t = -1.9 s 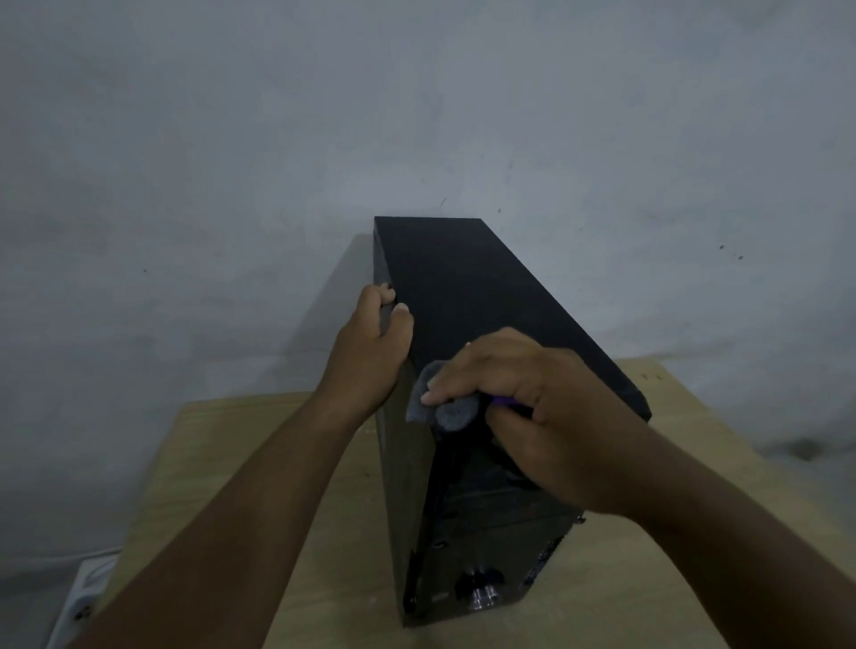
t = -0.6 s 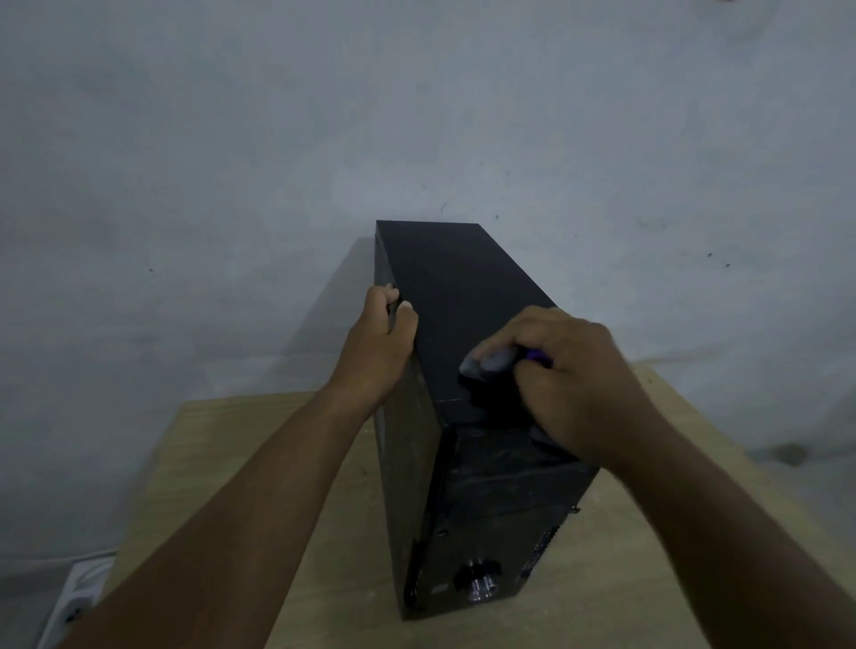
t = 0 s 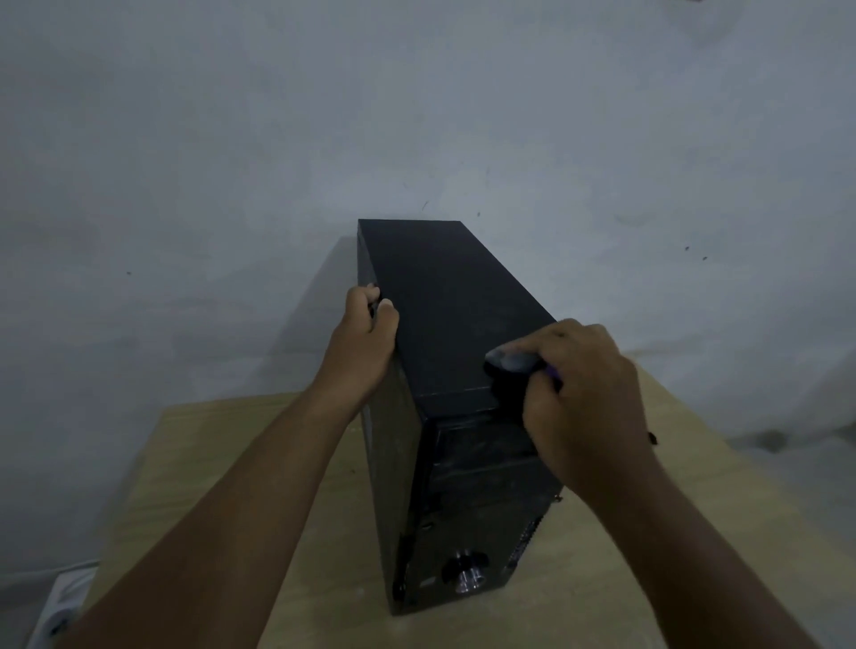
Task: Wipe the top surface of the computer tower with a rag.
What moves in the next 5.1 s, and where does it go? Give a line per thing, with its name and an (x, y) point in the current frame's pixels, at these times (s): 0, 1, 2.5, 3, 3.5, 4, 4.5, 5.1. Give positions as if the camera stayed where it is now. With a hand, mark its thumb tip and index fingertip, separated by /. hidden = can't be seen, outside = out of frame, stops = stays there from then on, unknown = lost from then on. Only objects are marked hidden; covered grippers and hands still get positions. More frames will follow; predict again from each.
grey and purple rag: (519, 367) (484, 382) (480, 273) (501, 331) (461, 282) (435, 223) (412, 218) (374, 233)
left hand: (386, 292)/(382, 284) (388, 295)/(386, 292) (467, 296)/(404, 300) (452, 292)/(387, 300) (467, 238)/(388, 276) (464, 227)/(399, 255) (449, 243)/(401, 236) (443, 255)/(396, 244)
right hand: (545, 369)/(498, 358) (508, 397)/(470, 377) (499, 269)/(467, 270) (502, 335)/(470, 325) (456, 282)/(438, 273) (428, 218)/(425, 230) (420, 212)/(426, 220) (364, 228)/(356, 236)

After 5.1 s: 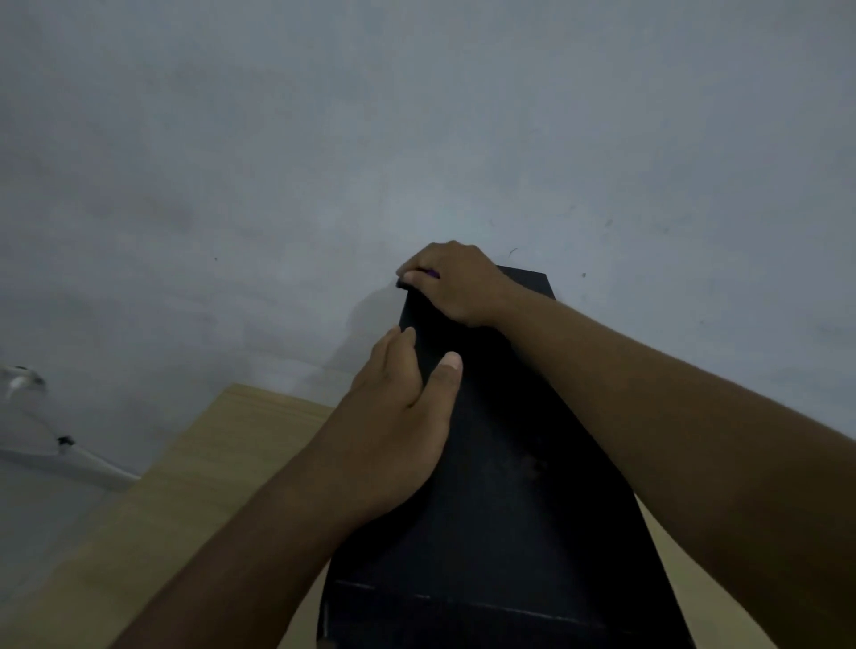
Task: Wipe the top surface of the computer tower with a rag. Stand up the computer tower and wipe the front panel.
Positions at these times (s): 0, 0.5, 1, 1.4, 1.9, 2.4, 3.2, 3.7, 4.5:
grey and purple rag: (420, 277) (507, 335) (501, 282) (409, 277) (484, 353) (571, 516) (442, 402) outside outside
left hand: (450, 343)/(413, 305) (454, 342)/(414, 313) (459, 342)/(418, 311) (461, 346)/(420, 311) (456, 345)/(427, 332) (456, 335)/(444, 343) (322, 356)/(389, 373) (289, 402)/(403, 430) (285, 527)/(416, 524)
right hand: (406, 269)/(401, 275) (496, 332)/(477, 327) (500, 272)/(497, 286) (410, 272)/(407, 258) (461, 349)/(442, 335) (569, 510)/(519, 474) (433, 397)/(421, 380) outside/(328, 585) outside/(327, 638)

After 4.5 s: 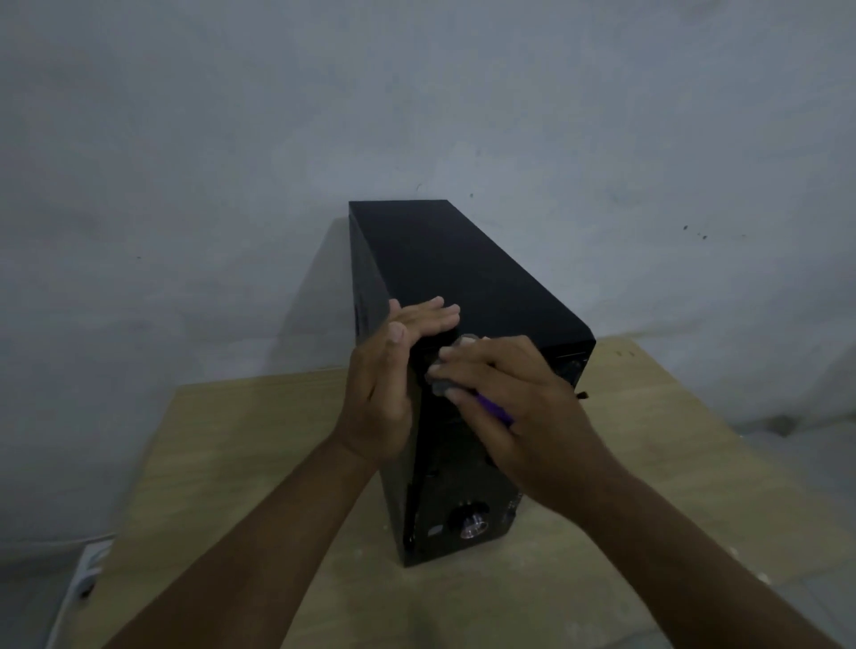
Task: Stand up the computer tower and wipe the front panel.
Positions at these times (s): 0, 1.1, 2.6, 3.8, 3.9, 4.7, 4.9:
grey and purple rag: (471, 397) (465, 367) (466, 383) (594, 369) (617, 361) (619, 348) (558, 357)
left hand: (393, 318)/(448, 318) (397, 323)/(446, 314) (409, 326)/(450, 317) (431, 337)/(463, 321) (438, 339)/(470, 319) (449, 339)/(481, 318) (454, 335)/(477, 316)
right hand: (453, 387)/(435, 358) (447, 344)/(445, 339) (443, 375)/(442, 368) (571, 348)/(570, 341) (596, 341)/(595, 337) (606, 328)/(608, 324) (546, 338)/(544, 327)

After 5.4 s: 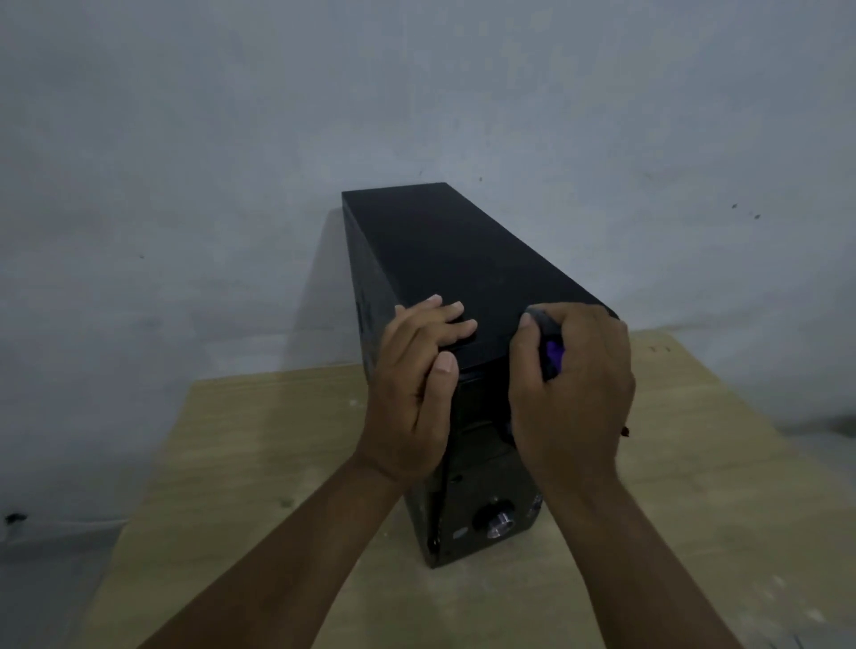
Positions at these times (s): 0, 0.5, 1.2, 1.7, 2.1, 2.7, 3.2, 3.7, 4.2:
right hand: (534, 319)/(532, 317) (532, 319)/(536, 318) (530, 319)/(536, 316) (532, 320)/(538, 317) (532, 320)/(539, 318) (533, 322)/(536, 317) (526, 332)/(529, 326) stops

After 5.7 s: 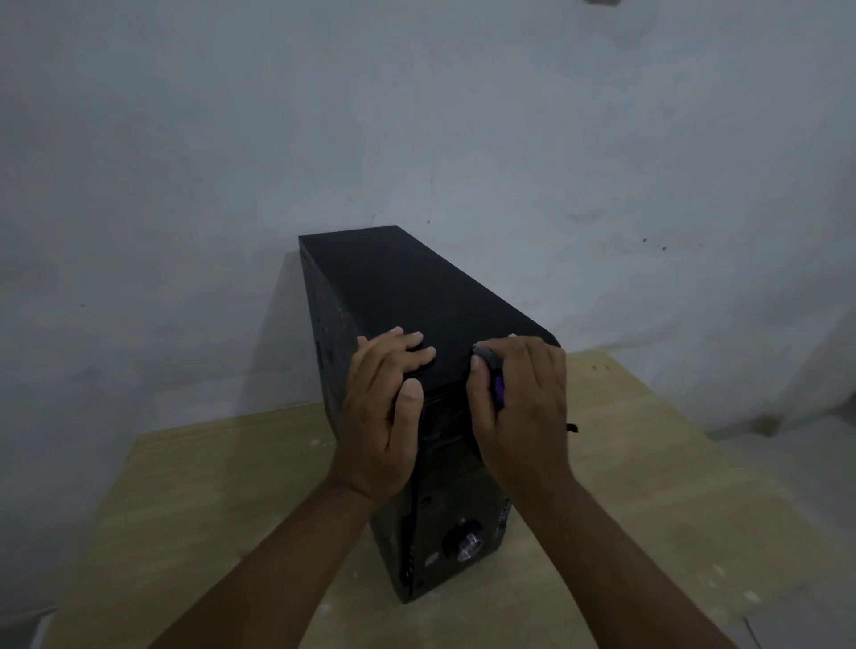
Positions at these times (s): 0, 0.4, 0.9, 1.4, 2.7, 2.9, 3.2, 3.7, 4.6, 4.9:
grey and purple rag: (495, 375) (497, 373) (489, 376) (483, 384) (452, 411) (503, 389) (480, 402) (527, 425) (527, 434) (525, 390)
black computer tower: (432, 395) (432, 395) (432, 395) (432, 395) (432, 395) (432, 395) (432, 395) (438, 400) (445, 443) (441, 446)
left hand: (406, 362)/(430, 346) (405, 364)/(429, 347) (405, 364)/(428, 346) (402, 369)/(429, 346) (393, 365)/(421, 341) (394, 363)/(421, 340) (393, 364)/(416, 343) (386, 372)/(413, 346) (391, 372)/(431, 363) (403, 375)/(435, 365)
right hand: (479, 357)/(482, 348) (481, 355)/(482, 347) (477, 369)/(473, 349) (483, 383)/(484, 348) (449, 441)/(443, 397) (500, 406)/(513, 356) (475, 424)/(476, 380) (514, 446)/(495, 408) (480, 453)/(464, 438) (525, 388)/(532, 353)

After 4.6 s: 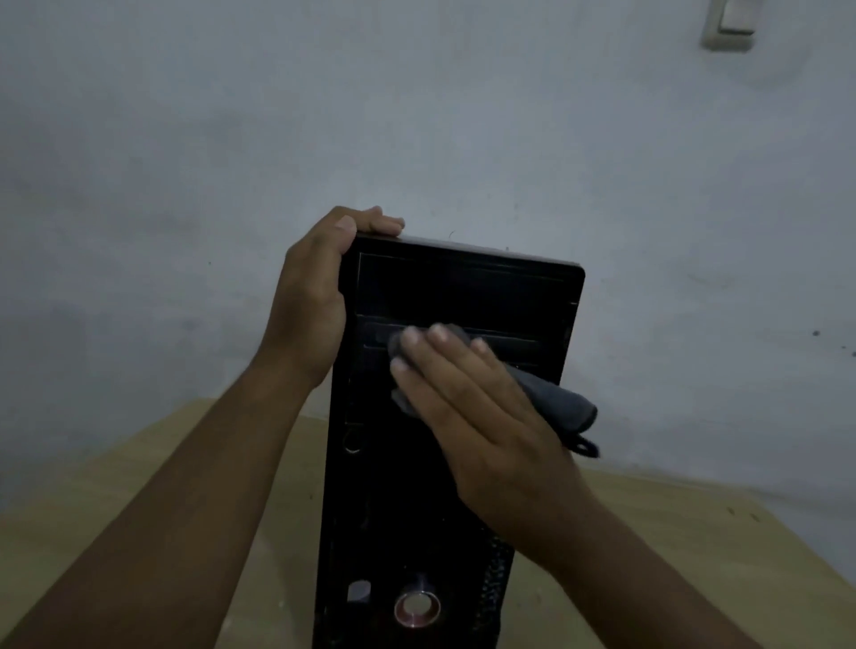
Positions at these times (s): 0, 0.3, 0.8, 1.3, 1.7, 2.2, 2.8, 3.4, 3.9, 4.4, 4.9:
grey and purple rag: (515, 384) (517, 306) (507, 335) (522, 373) (480, 329) (474, 327) (501, 354) (503, 321) (561, 317) (560, 323) (531, 379)
left hand: (346, 224)/(399, 236) (353, 222)/(401, 237) (353, 222)/(403, 234) (321, 214)/(394, 230) (294, 209)/(391, 234) (296, 214)/(389, 235) (318, 221)/(393, 232) (312, 218)/(391, 234) (338, 223)/(392, 235) (366, 224)/(395, 242) (355, 225)/(391, 238)
right hand: (442, 397)/(415, 345) (518, 303)/(529, 245) (508, 332)/(512, 278) (426, 384)/(403, 341) (385, 319)/(363, 262) (368, 316)/(361, 275) (410, 343)/(402, 300) (386, 257)/(393, 229) (473, 274)/(487, 236) (557, 323)/(572, 286) (406, 330)/(411, 293)

